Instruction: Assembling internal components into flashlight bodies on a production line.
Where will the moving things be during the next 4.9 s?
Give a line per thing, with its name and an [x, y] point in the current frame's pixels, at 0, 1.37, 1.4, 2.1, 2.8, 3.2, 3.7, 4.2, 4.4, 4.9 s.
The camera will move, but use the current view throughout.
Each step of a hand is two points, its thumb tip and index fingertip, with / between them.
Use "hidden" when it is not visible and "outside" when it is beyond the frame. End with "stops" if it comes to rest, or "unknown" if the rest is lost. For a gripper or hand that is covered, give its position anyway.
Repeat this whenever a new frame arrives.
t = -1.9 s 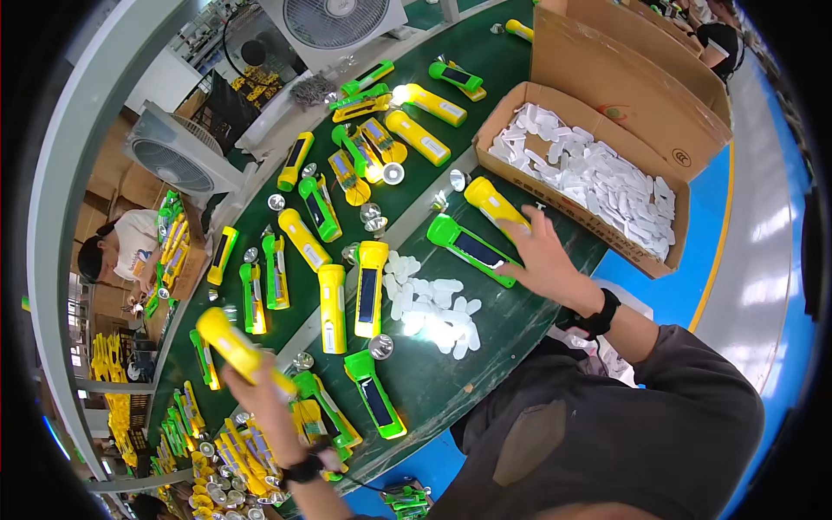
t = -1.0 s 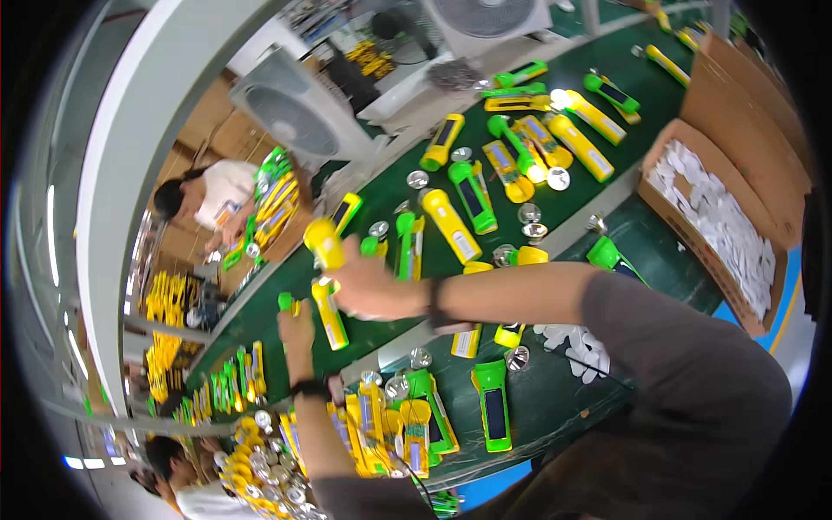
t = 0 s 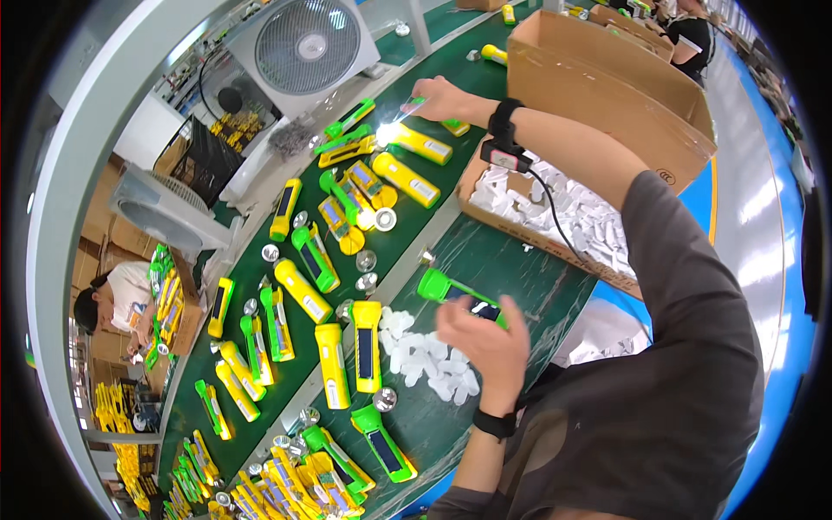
green solar flashlight: [464, 300] [234, 413] [227, 424] [231, 401] stops
green and yellow solar flashlight: [438, 113] [434, 226] [434, 244] [475, 294] stops
green and yellow solar flashlight: [315, 257] [315, 257] [315, 257] [320, 255] [300, 383] [407, 441] [402, 439] [398, 450] stops
yellow and green solar flashlight: [346, 146] [346, 146] [346, 146] [346, 146] [341, 152] [324, 126] [372, 310] [453, 353] [452, 338] [407, 384]
left hand: [510, 300]/[460, 296] [235, 423]/[217, 417] [232, 426]/[216, 420] [339, 253]/[306, 252] [340, 400]/[297, 393] [441, 449]/[387, 449] [432, 439]/[387, 441] [449, 417]/[407, 416] [450, 413]/[413, 406] [429, 387]/[424, 368]
right hand: [398, 108]/[415, 99] [464, 245]/[462, 212] [469, 275]/[468, 244] [391, 128]/[390, 106] [361, 156]/[349, 141] [340, 137]/[326, 119] [426, 280]/[367, 272] [449, 330]/[442, 332] [458, 323]/[446, 325] [431, 361]/[380, 359]

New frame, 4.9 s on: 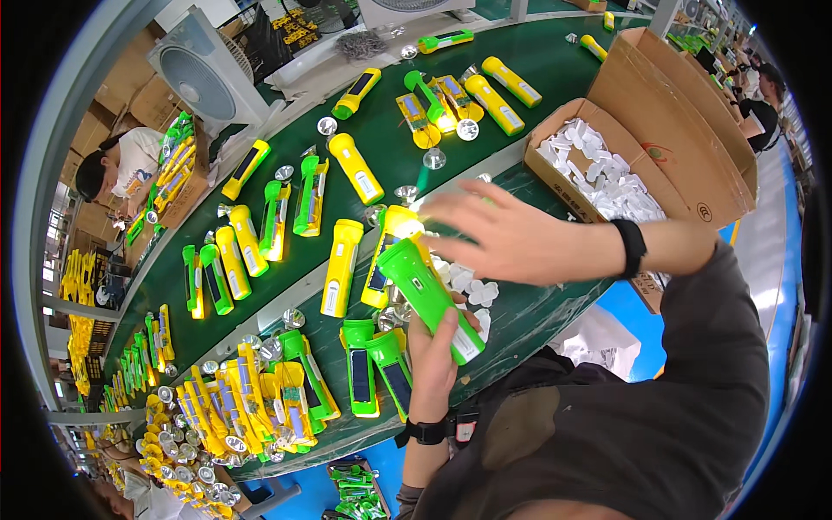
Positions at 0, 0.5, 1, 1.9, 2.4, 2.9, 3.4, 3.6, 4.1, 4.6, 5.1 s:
yellow and green solar flashlight: [430, 299] [428, 294] [421, 309] [454, 335] [413, 309] [418, 295] [416, 298] [407, 317] [411, 332] [406, 321] [413, 301]
left hand: [453, 308]/[450, 289] [419, 303]/[417, 277] [425, 296]/[425, 280] [474, 342]/[469, 318] [403, 312]/[407, 282] [402, 309]/[406, 280] [398, 318]/[395, 283] [392, 327]/[398, 287] [399, 338]/[407, 288] [394, 324]/[404, 291] [405, 318]/[394, 283]
right hand: [475, 275]/[433, 250] [454, 339]/[449, 288] [454, 311]/[432, 322] [399, 278]/[406, 266] [457, 352]/[444, 303] [470, 311]/[455, 282] [470, 324]/[459, 295] [454, 369]/[447, 326] [522, 257]/[485, 322] [451, 368]/[442, 327] [467, 325]/[450, 302]

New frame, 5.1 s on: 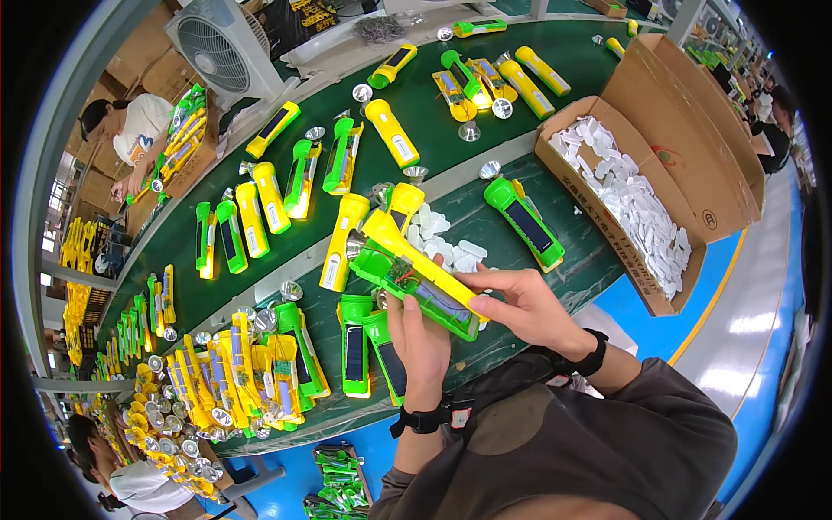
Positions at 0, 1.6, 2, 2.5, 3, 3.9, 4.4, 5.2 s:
yellow and green solar flashlight: [419, 276] [405, 305] [413, 254] [409, 265] [417, 277] [446, 359] [433, 336] [425, 313]
white oval plastic cover: hidden [447, 221] [428, 284] [416, 292] [396, 290] [429, 359] hidden hidden
white oval plastic cover: hidden hidden hidden hidden hidden [469, 262] [463, 242] [449, 284]
left hand: [410, 292]/[400, 258] [422, 308]/[395, 289] [473, 283]/[417, 252] [458, 288]/[408, 260] [391, 288]/[404, 256] [455, 367]/[453, 340] [459, 340]/[424, 311] [447, 315]/[397, 292]
right hand: [473, 303]/[457, 279] [464, 235]/[469, 234] [434, 286]/[441, 278] [427, 296]/[432, 289] [451, 317]/[447, 269] [479, 270]/[477, 254] [474, 256]/[462, 233] [459, 293]/[466, 288]

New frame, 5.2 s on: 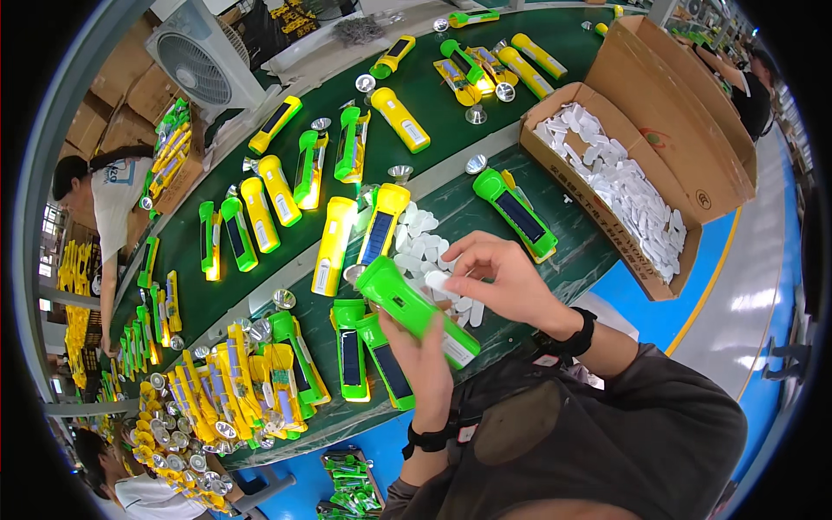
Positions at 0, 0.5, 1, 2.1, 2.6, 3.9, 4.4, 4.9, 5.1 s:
yellow and green solar flashlight: [417, 312] [411, 335] hidden [423, 317] [433, 379] [457, 337] [452, 332] [444, 318] [446, 317]
handful of small white switches: hidden hidden hidden [721, 82] [557, 194] [555, 209] stops
small white switch: hidden hidden hidden hidden hidden hidden [575, 254] [502, 263] [455, 320]
left hand: [440, 313]/[388, 291] [401, 337]/[394, 306] [427, 326]/[420, 302] [413, 326]/[404, 304] [434, 400]/[398, 350] [458, 357]/[435, 314] [454, 352]/[430, 312] [460, 337]/[431, 299] [461, 342]/[414, 300]
right hand: [450, 289]/[457, 284] [613, 151]/[618, 140] [649, 111]/[634, 95] [709, 76]/[703, 68] [540, 199]/[541, 191] [577, 234]/[573, 216] [576, 265]/[578, 253] [503, 268]/[500, 260] [460, 324]/[462, 315]

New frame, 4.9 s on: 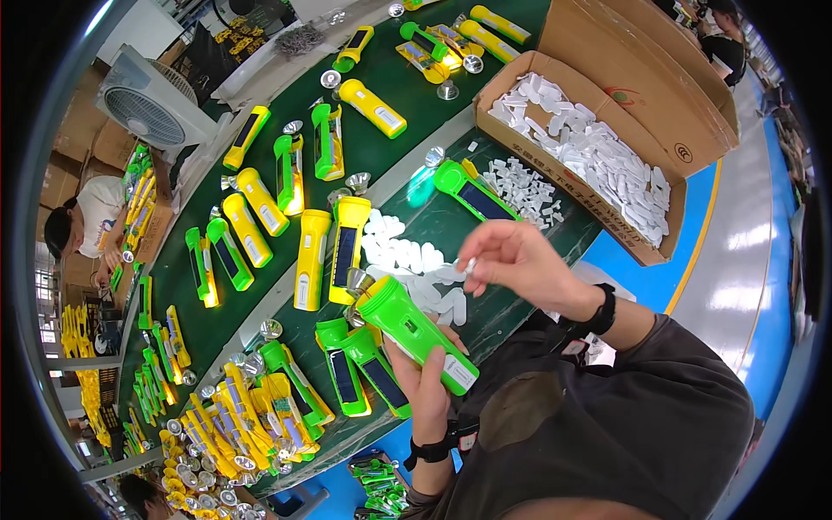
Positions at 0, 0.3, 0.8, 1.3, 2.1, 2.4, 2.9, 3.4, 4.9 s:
green and yellow solar flashlight: [478, 198] [478, 198] [478, 198] [478, 198] [475, 201] [473, 197] [469, 207] [390, 293] [381, 339]
yellow and green solar flashlight: [417, 334] [418, 333] [434, 335] [418, 334] [202, 311] [178, 284] [182, 283] [193, 279] [193, 279]
small white switch: [469, 265] [431, 332] hidden hidden hidden hidden hidden hidden hidden
left hand: [441, 346]/[407, 311] [445, 349]/[391, 314] [458, 343]/[407, 311] [441, 345]/[389, 311] [183, 300]/[200, 299] [184, 279]/[166, 280] [204, 142]/[196, 135] [345, 322]/[372, 280] [383, 351]/[364, 322]
right hand: [472, 270]/[467, 263] [437, 335]/[437, 326] [427, 330]/[408, 283] [415, 326]/[394, 281] [491, 224]/[498, 193] [488, 227]/[499, 195] [473, 235]/[480, 203] [422, 322]/[401, 273] [465, 273]/[446, 255]

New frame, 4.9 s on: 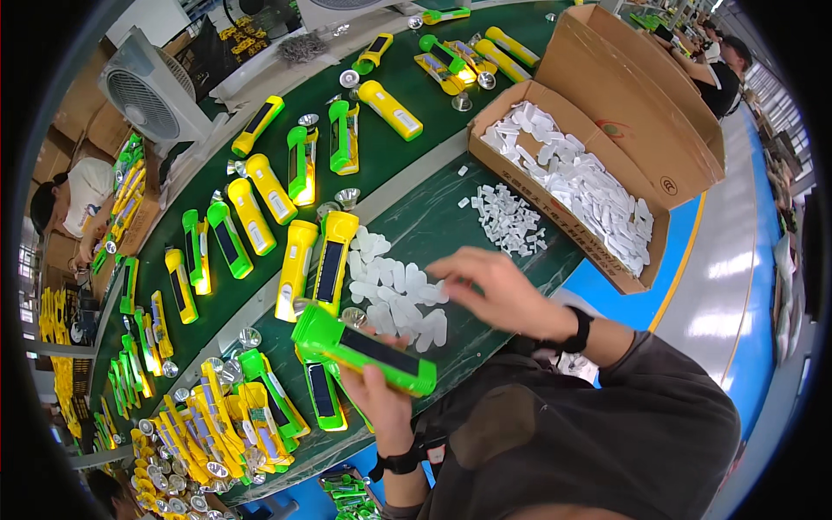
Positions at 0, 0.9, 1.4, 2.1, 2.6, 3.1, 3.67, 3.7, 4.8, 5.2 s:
green and yellow solar flashlight: [365, 351] [370, 339] [373, 334] [364, 263] [358, 267] [376, 276] [424, 331] [432, 333] [409, 342] [403, 337]
white oval plastic cover: hidden hidden hidden [377, 281] [355, 294] [352, 290] hidden hidden hidden hidden
left hand: [368, 364]/[349, 333] [361, 346]/[355, 322] [364, 341]/[358, 314] [431, 271]/[354, 258] [380, 291]/[370, 267] [349, 290]/[362, 256] [451, 351]/[426, 300] [462, 358]/[441, 306] [440, 349]/[393, 318] [444, 342]/[376, 327]
right hand: [453, 292]/[437, 273] [444, 261]/[436, 247] [448, 226]/[438, 212] [378, 283]/[390, 272] [369, 297]/[376, 285] [406, 311]/[397, 260] [444, 309]/[425, 281] [441, 313]/[421, 291] [448, 318]/[449, 311] [412, 337]/[410, 330]

